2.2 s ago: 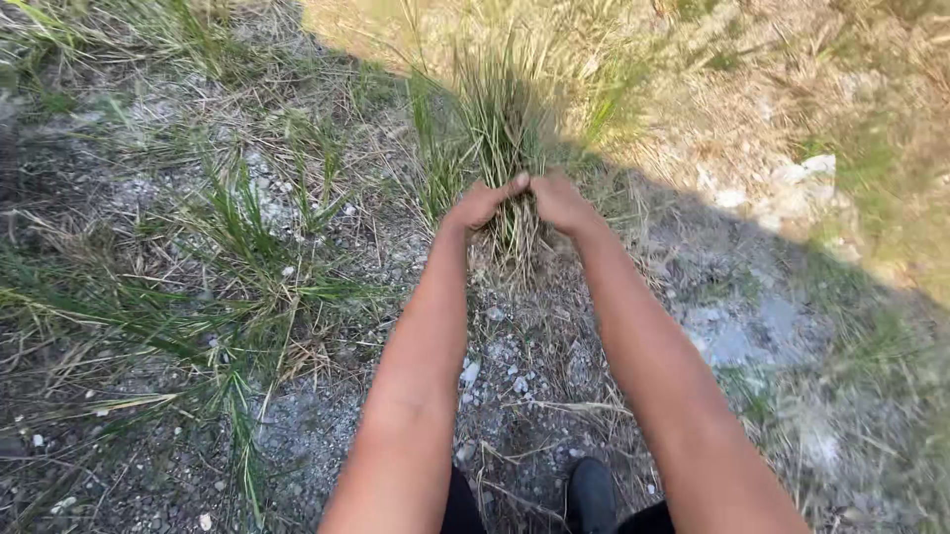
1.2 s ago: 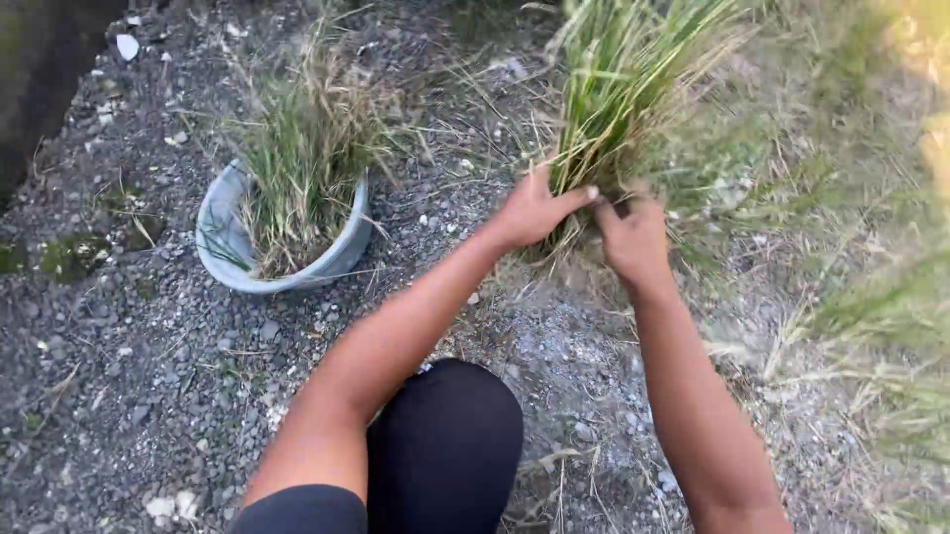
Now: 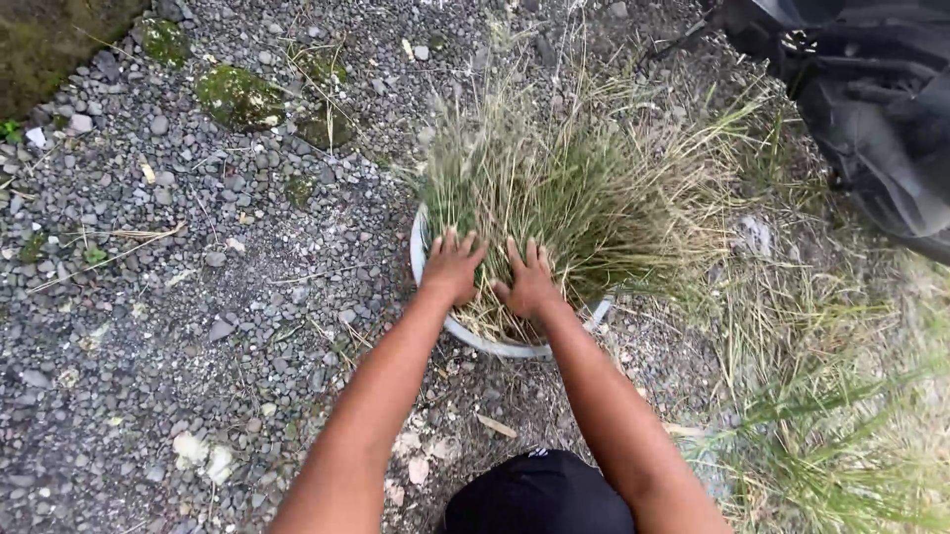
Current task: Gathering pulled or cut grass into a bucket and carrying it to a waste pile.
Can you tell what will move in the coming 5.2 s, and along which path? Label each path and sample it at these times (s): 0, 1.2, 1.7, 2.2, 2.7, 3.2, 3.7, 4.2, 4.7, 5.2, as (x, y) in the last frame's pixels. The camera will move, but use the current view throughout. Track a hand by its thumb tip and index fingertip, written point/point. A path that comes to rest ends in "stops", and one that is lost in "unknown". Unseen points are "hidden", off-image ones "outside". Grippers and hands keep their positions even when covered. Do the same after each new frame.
bundle of green and dry grass: (520, 208) (495, 244) (391, 287) (363, 294) (385, 226) stops
light blue plastic bucket: (511, 264) (484, 279) (406, 326) (389, 315) (396, 252) stops
bunch of long green grass: (772, 412) (772, 412) (772, 412) (772, 412) (772, 412) (772, 412) (772, 412) (772, 412) (754, 293) (751, 304)
left hand: (471, 290)/(487, 242) (396, 275)/(363, 254) (365, 407)/(359, 399) (434, 422)/(456, 434) (617, 293)/(617, 283) (649, 290)/(644, 282) (647, 277)/(634, 271) (660, 288)/(652, 285) (687, 274)/(685, 274) (686, 302)/(685, 306)
right hand: (492, 284)/(510, 234) (530, 358)/(546, 358) (506, 355)/(508, 335) (496, 321)/(500, 296) (607, 311)/(604, 305) (636, 389)/(636, 380) (651, 342)/(661, 347) (673, 347)/(685, 355) (668, 340)/(665, 337) (675, 354)/(682, 351)

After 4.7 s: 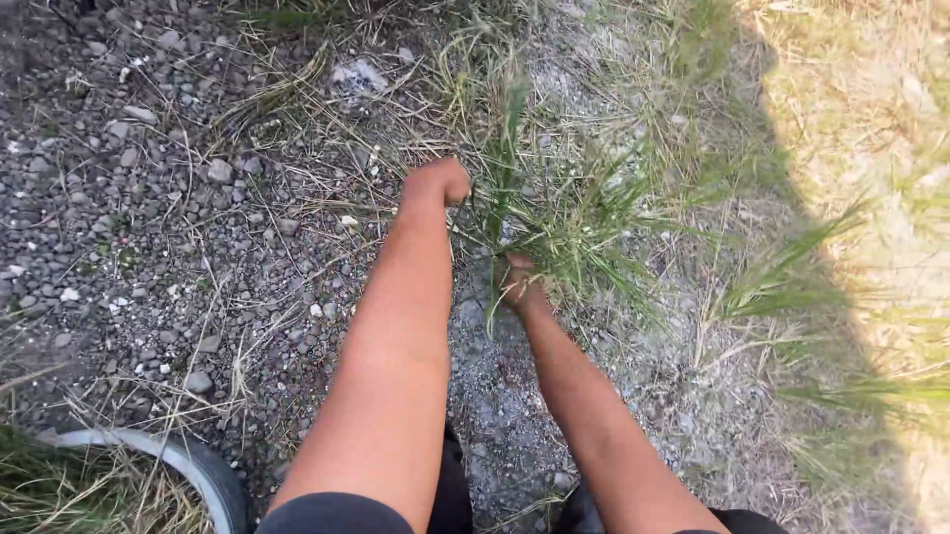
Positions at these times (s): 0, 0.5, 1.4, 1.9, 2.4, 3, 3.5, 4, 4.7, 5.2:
bunch of long green grass: (502, 185) (530, 193) (588, 216) (468, 253) (459, 266) (601, 224) (566, 227) (586, 245) (580, 241) (586, 250)
left hand: (452, 192)/(454, 189) (480, 211)/(484, 211) (417, 186)/(418, 197) (433, 204)/(433, 205) (425, 196)/(421, 201) (424, 185)/(430, 180) (431, 189)/(431, 189) (436, 207)/(438, 205) (452, 204)/(454, 203) (437, 209)/(436, 207)
right hand: (495, 261)/(494, 254) (513, 262)/(517, 250) (513, 239)/(522, 236) (498, 260)/(495, 248) (502, 263)/(495, 253) (538, 221)/(528, 235) (513, 248)/(509, 265) (523, 263)/(518, 272) (530, 264)/(529, 281) (521, 260)/(520, 270)

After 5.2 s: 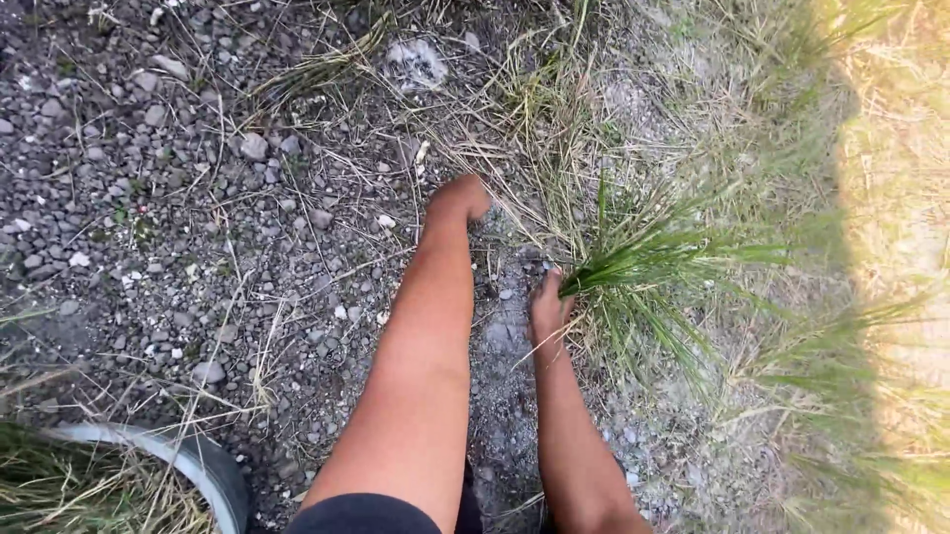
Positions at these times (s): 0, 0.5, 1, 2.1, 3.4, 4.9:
bunch of long green grass: (623, 264) (682, 245) (494, 107) (546, 234) (545, 259) (507, 218)
left hand: (481, 203)/(480, 199) (541, 210)/(531, 207) (507, 155)/(511, 155) (547, 282)/(531, 275) (549, 301)/(539, 297) (530, 264)/(521, 261)
right hand: (557, 269)/(553, 277) (613, 244)/(598, 259) (483, 247)/(501, 219) (568, 319)/(575, 304) (568, 350)/(571, 335) (604, 255)/(630, 238)

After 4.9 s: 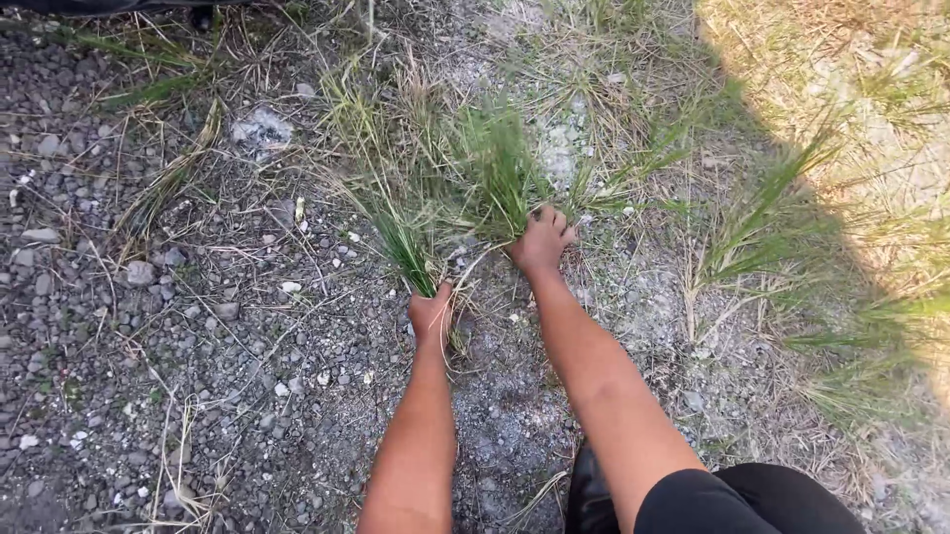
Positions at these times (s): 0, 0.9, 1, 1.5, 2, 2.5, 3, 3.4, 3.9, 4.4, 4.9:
bunch of long green grass: (407, 249) (387, 245) (387, 244) (432, 209) (424, 195) (436, 197) (437, 200) (429, 208) (442, 179) (443, 189) (413, 125)
left hand: (447, 281)/(441, 281) (434, 266)/(428, 266) (434, 267)/(427, 265) (498, 238)/(479, 225) (466, 213)/(472, 217) (477, 214)/(485, 222) (480, 221)/(490, 233) (481, 220)/(491, 232) (483, 200)/(494, 219) (483, 202)/(504, 226) (462, 177)/(454, 161)
right hand: (511, 240)/(526, 213) (490, 225)/(494, 208) (491, 229)/(496, 216) (491, 251)/(499, 245) (500, 250)/(499, 244) (497, 251)/(500, 247) (494, 257)/(495, 251) (501, 243)/(494, 250) (509, 266)/(503, 257) (505, 276)/(505, 270) (475, 226)/(471, 192)

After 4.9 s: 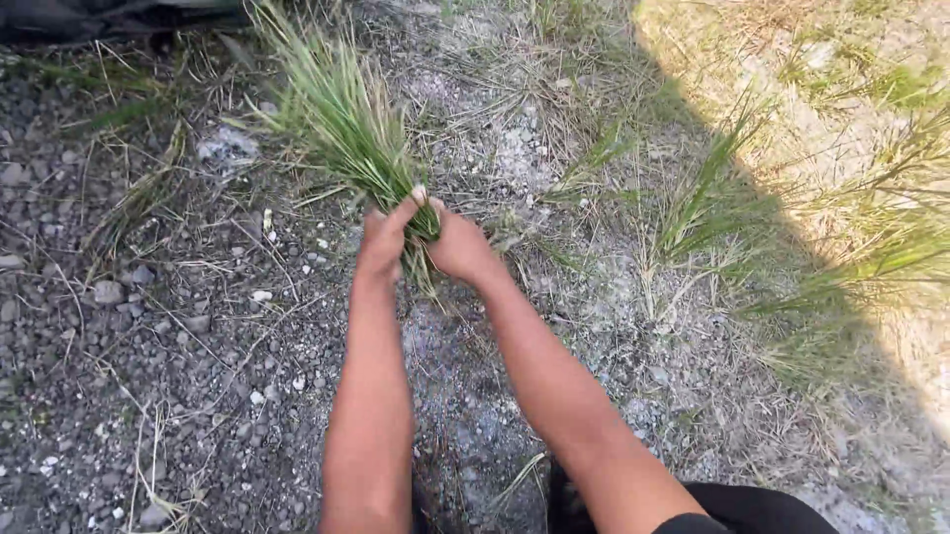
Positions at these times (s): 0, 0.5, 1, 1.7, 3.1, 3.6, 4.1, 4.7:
bunch of long green grass: (368, 148) (245, 138) (122, 181) (408, 239) (449, 238) (455, 242) (457, 238) (456, 234)
left hand: (417, 196)/(410, 182) (314, 134)/(325, 142) (116, 158)/(150, 147) (452, 280)/(428, 273) (483, 273)/(456, 269) (482, 285)/(458, 274) stops
right hand: (434, 242)/(430, 210) (364, 204)/(347, 169) (583, 236)/(585, 229) (522, 271)/(505, 247) (513, 238)/(509, 232) (508, 236)/(517, 234) (528, 211)/(521, 225) (558, 202)/(565, 208)

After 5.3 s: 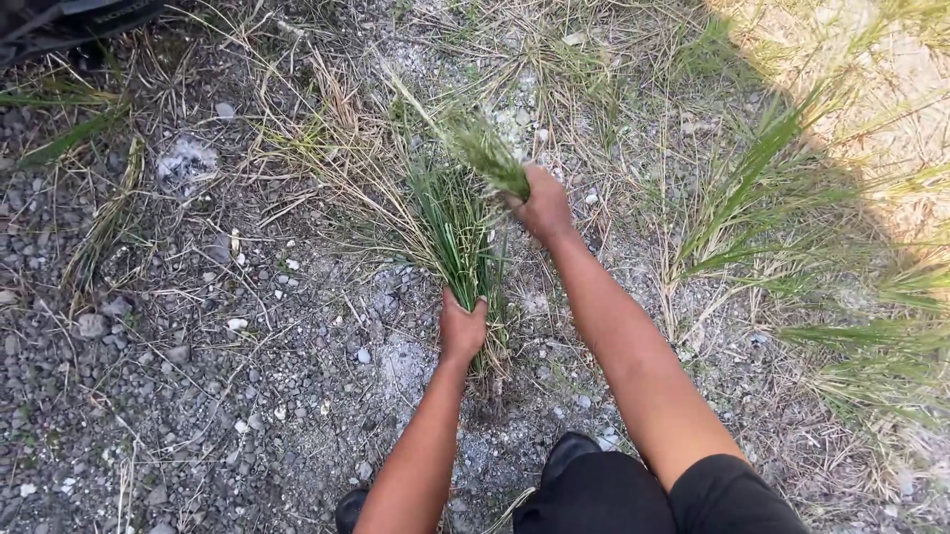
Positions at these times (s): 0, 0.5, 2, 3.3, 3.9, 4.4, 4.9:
bunch of long green grass: (457, 242) (459, 237) (338, 208) (321, 275) (389, 270) (468, 271) (520, 253)
left hand: (482, 298)/(461, 287) (485, 297)/(448, 282) (408, 267)/(385, 238) (366, 305)/(347, 305) (436, 321)/(419, 297) (515, 330)/(492, 301) (553, 322)/(543, 301)
right hand: (509, 191)/(518, 173) (505, 192)/(507, 189) (493, 246)/(520, 206) (570, 221)/(560, 228) (537, 376)/(533, 370) (697, 339)/(688, 337) (635, 315)/(629, 302)

